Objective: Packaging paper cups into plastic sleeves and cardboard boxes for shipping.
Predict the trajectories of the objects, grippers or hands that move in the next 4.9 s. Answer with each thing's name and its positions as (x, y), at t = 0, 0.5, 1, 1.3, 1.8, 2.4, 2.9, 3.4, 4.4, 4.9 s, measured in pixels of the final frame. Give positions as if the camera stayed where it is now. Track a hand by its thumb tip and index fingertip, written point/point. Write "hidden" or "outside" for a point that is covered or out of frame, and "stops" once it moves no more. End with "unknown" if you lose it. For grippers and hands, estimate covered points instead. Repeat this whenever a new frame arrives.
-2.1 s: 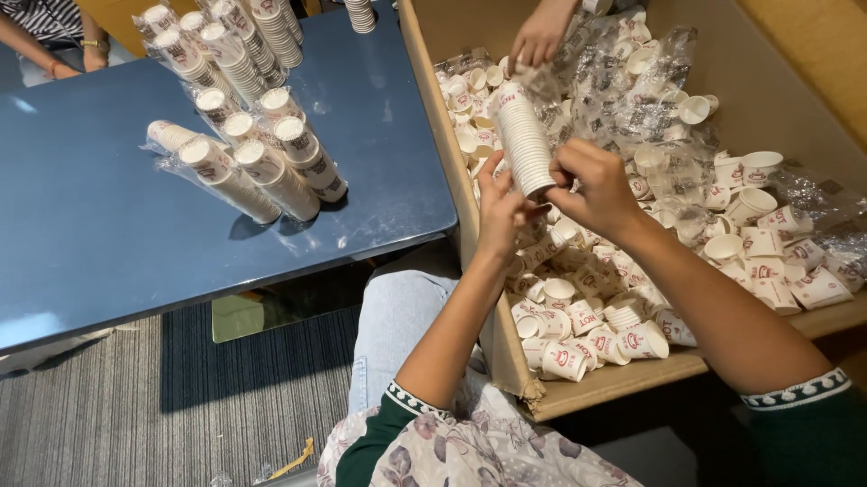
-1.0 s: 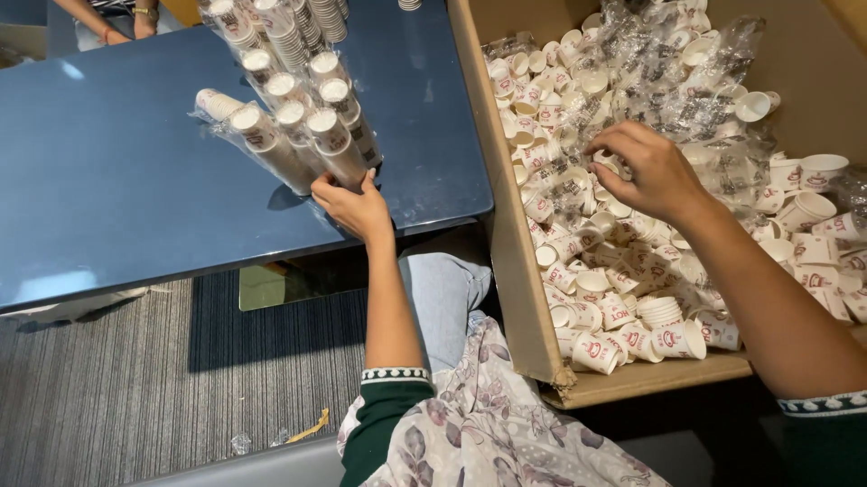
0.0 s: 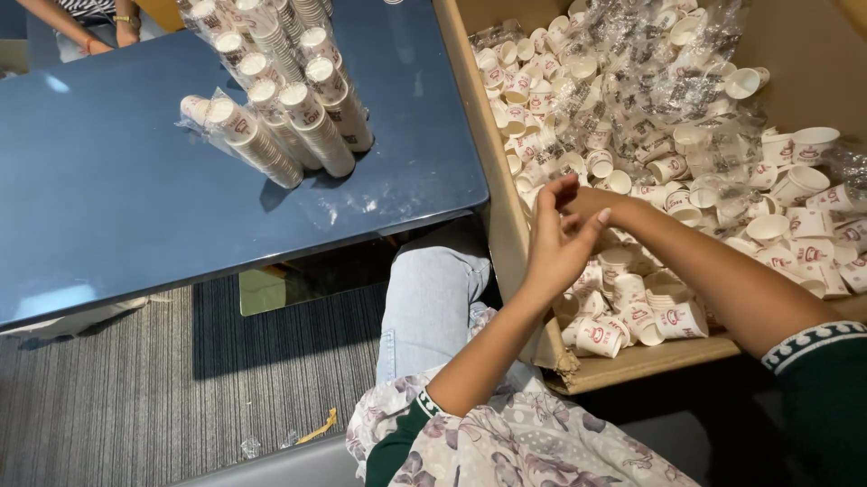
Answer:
stack of white paper cups: hidden (568, 184) (555, 183) (566, 181) (564, 186) (572, 191) (584, 190) (588, 193) (592, 203) (614, 208)
few nested white paper cups: hidden hidden hidden hidden (620, 129) (603, 168) (595, 173) (597, 177) hidden hidden
paper cup with red print: hidden hidden hidden hidden hidden hidden hidden hidden (591, 183) (619, 190)
left hand: (605, 216)/(572, 179) (575, 193)/(551, 162) (545, 194)/(540, 167) (553, 191)/(551, 168) (546, 191)/(549, 174) (542, 189)/(556, 175) (588, 194)/(585, 183) (584, 197)/(579, 181) (608, 202)/(597, 186) (631, 217)/(611, 195)
right hand: (564, 225)/(555, 215) (573, 207)/(547, 147) (563, 233)/(555, 224) (552, 241)/(549, 238) (645, 139)/(614, 105) (627, 152)/(589, 144) (594, 147)/(571, 139) (571, 216)/(570, 204) (602, 157)/(567, 153) (571, 186)/(565, 175)

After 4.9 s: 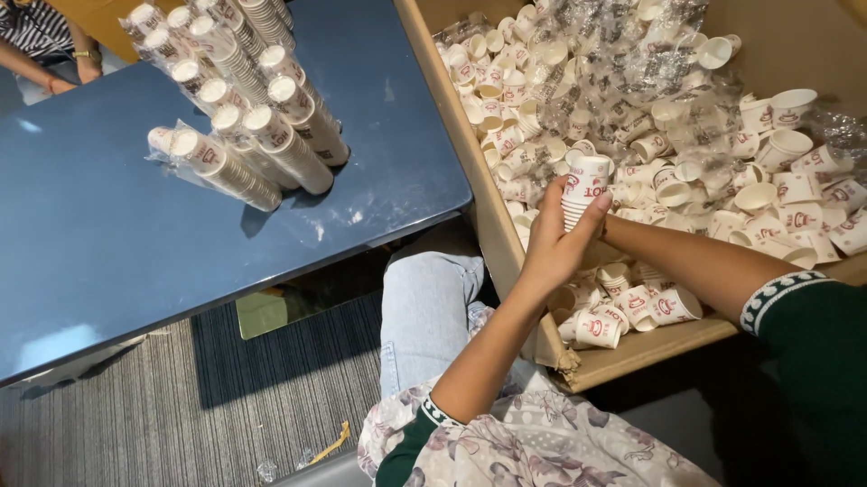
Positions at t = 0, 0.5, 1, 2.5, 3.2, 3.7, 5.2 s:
stack of white paper cups: (585, 193) (583, 198) (575, 207) (587, 212) (596, 207) (594, 204) (585, 188)
few nested white paper cups: hidden (588, 134) (580, 163) hidden hidden hidden hidden
paper cup with red print: hidden hidden hidden hidden hidden (559, 137) (590, 158)
left hand: (602, 201)/(581, 180) (601, 204)/(579, 187) (592, 202)/(578, 185) (594, 204)/(583, 202) (603, 207)/(589, 195) (598, 204)/(586, 197) (585, 198)/(565, 152)
right hand: (546, 173)/(540, 163) (584, 136)/(569, 114) (587, 171)/(546, 146) (609, 193)/(571, 170) (603, 201)/(604, 187) (548, 163)/(550, 164) (567, 206)/(570, 209)

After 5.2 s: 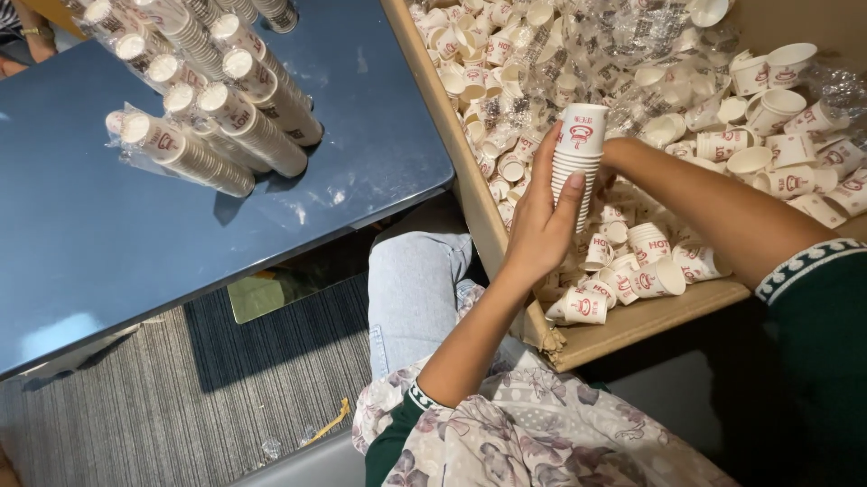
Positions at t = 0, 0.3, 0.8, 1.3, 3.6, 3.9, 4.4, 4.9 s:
stack of white paper cups: (577, 162) (575, 164) (572, 169) (580, 167) (590, 142) (585, 141) (578, 149) (604, 150)
few nested white paper cups: hidden hidden (597, 76) (657, 71) (596, 111) (592, 109) hidden hidden
paper cup with red print: hidden hidden hidden hidden hidden (608, 60) (579, 107) (611, 106)
left hand: (577, 173)/(556, 123) (575, 173)/(554, 126) (573, 175)/(553, 129) (583, 183)/(564, 135) (585, 167)/(562, 118) (583, 168)/(561, 120) (581, 166)/(552, 117) (602, 172)/(577, 120)
right hand: (560, 180)/(563, 182) (557, 154)/(556, 161) (623, 80)/(585, 56) (688, 52)/(632, 55) (565, 136)/(561, 147) (592, 62)/(584, 58) (584, 65)/(547, 82) (549, 185)/(539, 185)

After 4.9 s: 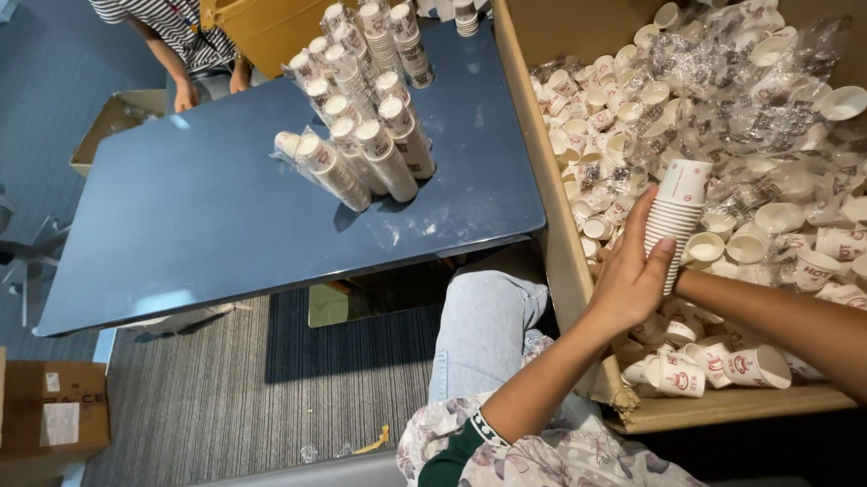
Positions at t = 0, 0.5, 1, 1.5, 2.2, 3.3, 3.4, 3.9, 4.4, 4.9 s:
stack of white paper cups: (673, 219) (680, 225) (676, 227) (645, 230) (651, 213) (654, 220) (650, 226) (687, 230) (684, 225) (693, 224)
paper cup with red print: hidden hidden (688, 131) (650, 181) (657, 169) hidden hidden hidden hidden hidden
paper cup with red print: hidden hidden hidden hidden hidden (664, 164) (656, 174) (708, 199) (696, 189) (710, 187)
left hand: (670, 238)/(650, 190) (676, 243)/(658, 192) (669, 244)/(655, 192) (646, 235)/(618, 189) (651, 228)/(624, 181) (654, 232)/(628, 188) (654, 230)/(622, 189) (684, 248)/(672, 200) (683, 246)/(664, 193) (691, 246)/(678, 191)
right hand: (619, 251)/(608, 249) (595, 239)/(596, 244) (690, 135)/(688, 123) (683, 168)/(661, 158) (613, 244)/(609, 230) (663, 182)/(644, 162) (657, 187)/(636, 174) (704, 220)/(660, 180) (710, 144)/(639, 150) (628, 221)/(610, 225)

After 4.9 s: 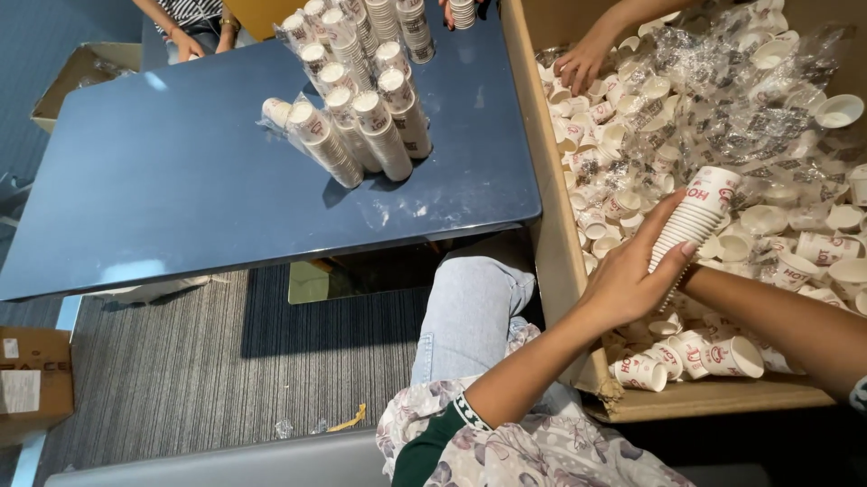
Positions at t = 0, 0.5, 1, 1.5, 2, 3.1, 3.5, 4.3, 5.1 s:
stack of white paper cups: (691, 226) (687, 233) (672, 230) (669, 225) (677, 229) (688, 234) (676, 229) (537, 171) (469, 151)
paper cup with red print: hidden (654, 188) (689, 182) (681, 171) (695, 176) (696, 182) hidden hidden hidden
left hand: (687, 248)/(677, 191) (683, 251)/(675, 196) (672, 244)/(655, 192) (665, 238)/(647, 186) (676, 242)/(658, 187) (671, 244)/(658, 190) (659, 238)/(639, 188) (558, 210)/(512, 173) (484, 172)/(440, 158)
right hand: (619, 217)/(601, 220) (648, 202)/(649, 183) (705, 175)/(666, 161) (628, 226)/(608, 223) (611, 249)/(604, 244) (700, 144)/(712, 138) (737, 158)/(735, 150) (648, 189)/(645, 178) (641, 186)/(634, 168)

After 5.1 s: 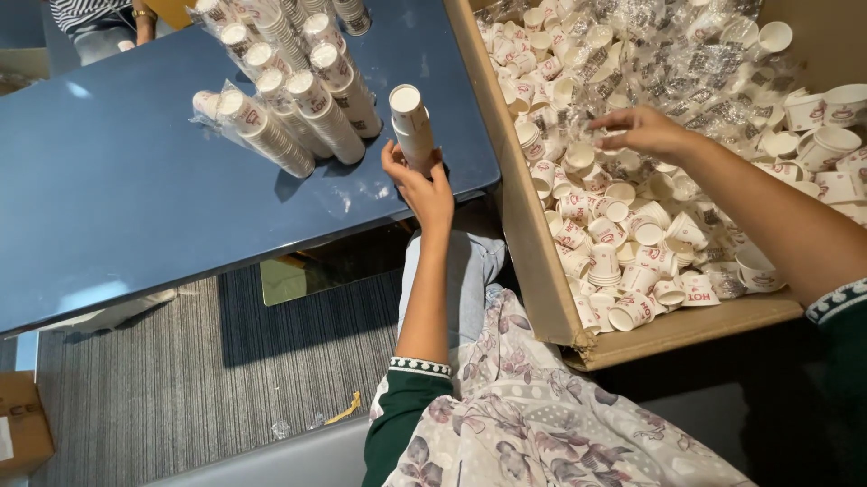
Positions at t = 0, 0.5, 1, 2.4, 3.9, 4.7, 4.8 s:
stack of white paper cups: (413, 131) (405, 150) (405, 150) (405, 150) (405, 150) (401, 169) (427, 179)
clear plastic sleeve: hidden (589, 96) (633, 43) (610, 67) (402, 58) (415, 159) (452, 166)
left hand: (436, 151)/(388, 142) (492, 166)/(494, 163) (536, 190)/(530, 179) (547, 191)/(547, 178) (396, 114)/(404, 124) (434, 175)/(435, 180) (447, 164)/(444, 166)
right hand: (595, 146)/(588, 128) (628, 99)/(627, 87) (652, 66)/(659, 27) (692, 37)/(697, 16) (439, 75)/(442, 92) (447, 125)/(443, 136) (473, 113)/(464, 125)

